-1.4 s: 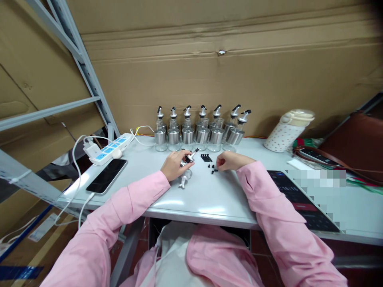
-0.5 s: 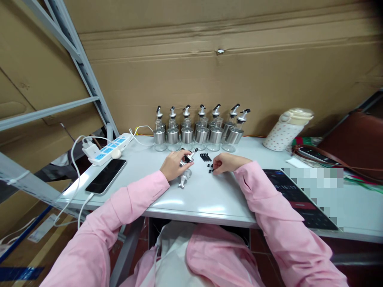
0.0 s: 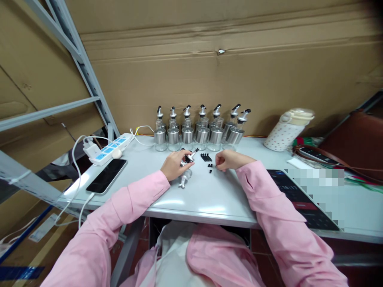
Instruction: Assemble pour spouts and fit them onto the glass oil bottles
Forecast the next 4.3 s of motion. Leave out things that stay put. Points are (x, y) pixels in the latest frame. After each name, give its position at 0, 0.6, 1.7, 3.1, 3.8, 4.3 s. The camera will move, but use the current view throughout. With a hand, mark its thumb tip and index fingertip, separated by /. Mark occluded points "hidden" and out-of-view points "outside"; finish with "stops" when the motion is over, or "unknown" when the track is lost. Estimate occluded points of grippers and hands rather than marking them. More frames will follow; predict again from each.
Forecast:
right hand: (220, 168)/(218, 168) (214, 176)/(209, 167) (210, 173)/(208, 171) (213, 172)/(207, 166) (210, 170)/(209, 169) (197, 153)/(204, 159)

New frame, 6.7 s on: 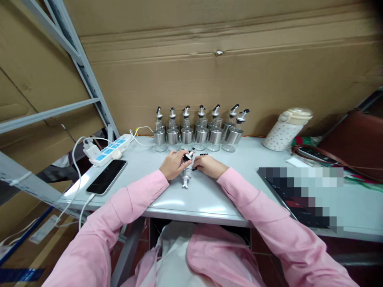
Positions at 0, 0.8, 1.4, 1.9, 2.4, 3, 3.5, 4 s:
silver pour spout: (189, 156) (189, 156) (189, 156) (189, 156) (189, 157) (189, 157) (194, 164) (193, 163)
small black spout cap: (194, 167) (212, 158) (212, 158) (214, 158) (212, 157) (210, 157) hidden hidden
left hand: (191, 161)/(189, 155) (191, 161)/(189, 155) (191, 162)/(189, 156) (191, 162)/(189, 156) (191, 163)/(189, 157) (191, 163)/(190, 157) (195, 170)/(194, 165) (193, 168)/(193, 164)
right hand: (198, 167)/(192, 171) (216, 161)/(214, 161) (215, 159)/(211, 160) (214, 157)/(214, 159) unknown

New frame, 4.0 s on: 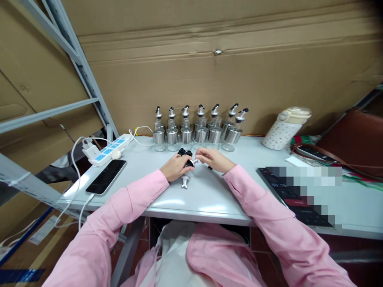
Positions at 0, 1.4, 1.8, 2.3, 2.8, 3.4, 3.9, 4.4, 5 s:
silver pour spout: (192, 163) (192, 163) (192, 163) (190, 163) (202, 154) (205, 144) (205, 148) (191, 139) (184, 151)
black spout collar: hidden hidden hidden hidden hidden (209, 144) (203, 141) (197, 139) (207, 134)
left hand: (193, 168)/(192, 163) (193, 170)/(191, 165) (193, 168)/(191, 164) (193, 168)/(191, 163) (205, 155)/(202, 154) (203, 151)/(204, 146) (204, 150)/(198, 149) (190, 132)/(188, 146) (181, 146)/(180, 151)
right hand: (196, 156)/(198, 160) (214, 155)/(214, 158) (217, 164)/(219, 166) (210, 165)/(215, 167) (204, 152)/(204, 155) (205, 149)/(204, 142) (206, 141)/(211, 152) (197, 140)/(201, 148) (210, 137)/(207, 131)

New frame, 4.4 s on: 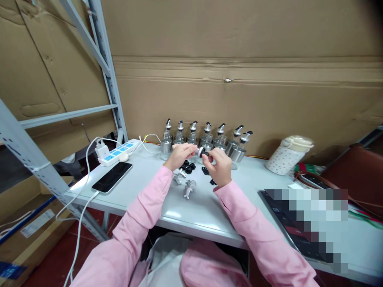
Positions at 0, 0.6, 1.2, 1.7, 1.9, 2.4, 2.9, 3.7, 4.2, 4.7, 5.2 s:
silver pour spout: (198, 151) (190, 161) (189, 175) (187, 175) (187, 175) (187, 175) hidden hidden hidden hidden hidden
black spout collar: (203, 152) (213, 149) (207, 151) (194, 160) (194, 162) (194, 166) stops
left hand: (198, 145)/(193, 157) (187, 156)/(185, 162) (193, 178)/(188, 177) (191, 164)/(192, 161) (191, 165)/(193, 163) (175, 165)/(175, 163) (178, 167)/(178, 167) (191, 168)/(187, 174) (182, 157)/(183, 157) (178, 154)/(180, 152) (178, 154)/(180, 152)
right hand: (203, 153)/(206, 161) (215, 152)/(213, 146) (209, 156)/(206, 150) (198, 162)/(195, 158) (197, 163)/(192, 158) (198, 164)/(196, 165) (194, 177)/(188, 176) (184, 191)/(187, 177) (189, 173)/(193, 166) unknown

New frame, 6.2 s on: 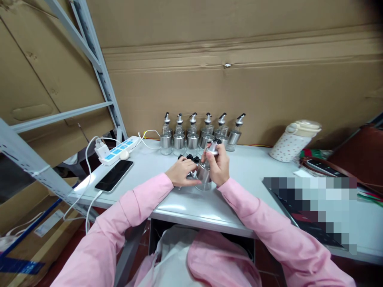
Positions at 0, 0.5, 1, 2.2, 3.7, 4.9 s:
glass oil bottle with steel sleeve: (205, 171) (206, 170) (204, 172) (241, 148) (238, 143) (238, 143)
silver pour spout: (214, 147) (226, 141) (222, 150) (260, 136) (209, 150) (191, 168)
small black spout cap: (218, 142) (236, 136) (231, 147) (266, 130) hidden hidden
right hand: (208, 151)/(208, 150) (219, 145)/(215, 144) (209, 156)/(217, 146) (244, 137)/(258, 135) (208, 149)/(209, 149) (189, 172)/(193, 167)

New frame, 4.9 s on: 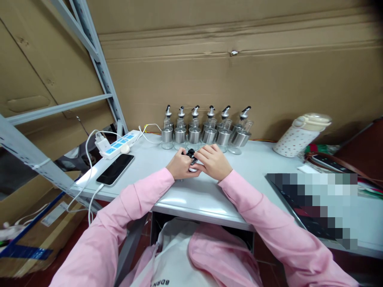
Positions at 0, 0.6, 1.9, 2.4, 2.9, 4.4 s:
small black spout cap: hidden (216, 150) (218, 158) (218, 158) (218, 157) hidden
right hand: (190, 166)/(195, 161) (214, 145)/(214, 151) (221, 159)/(218, 159) (219, 160)/(219, 159) (223, 157)/(216, 157) (217, 160)/(208, 159)

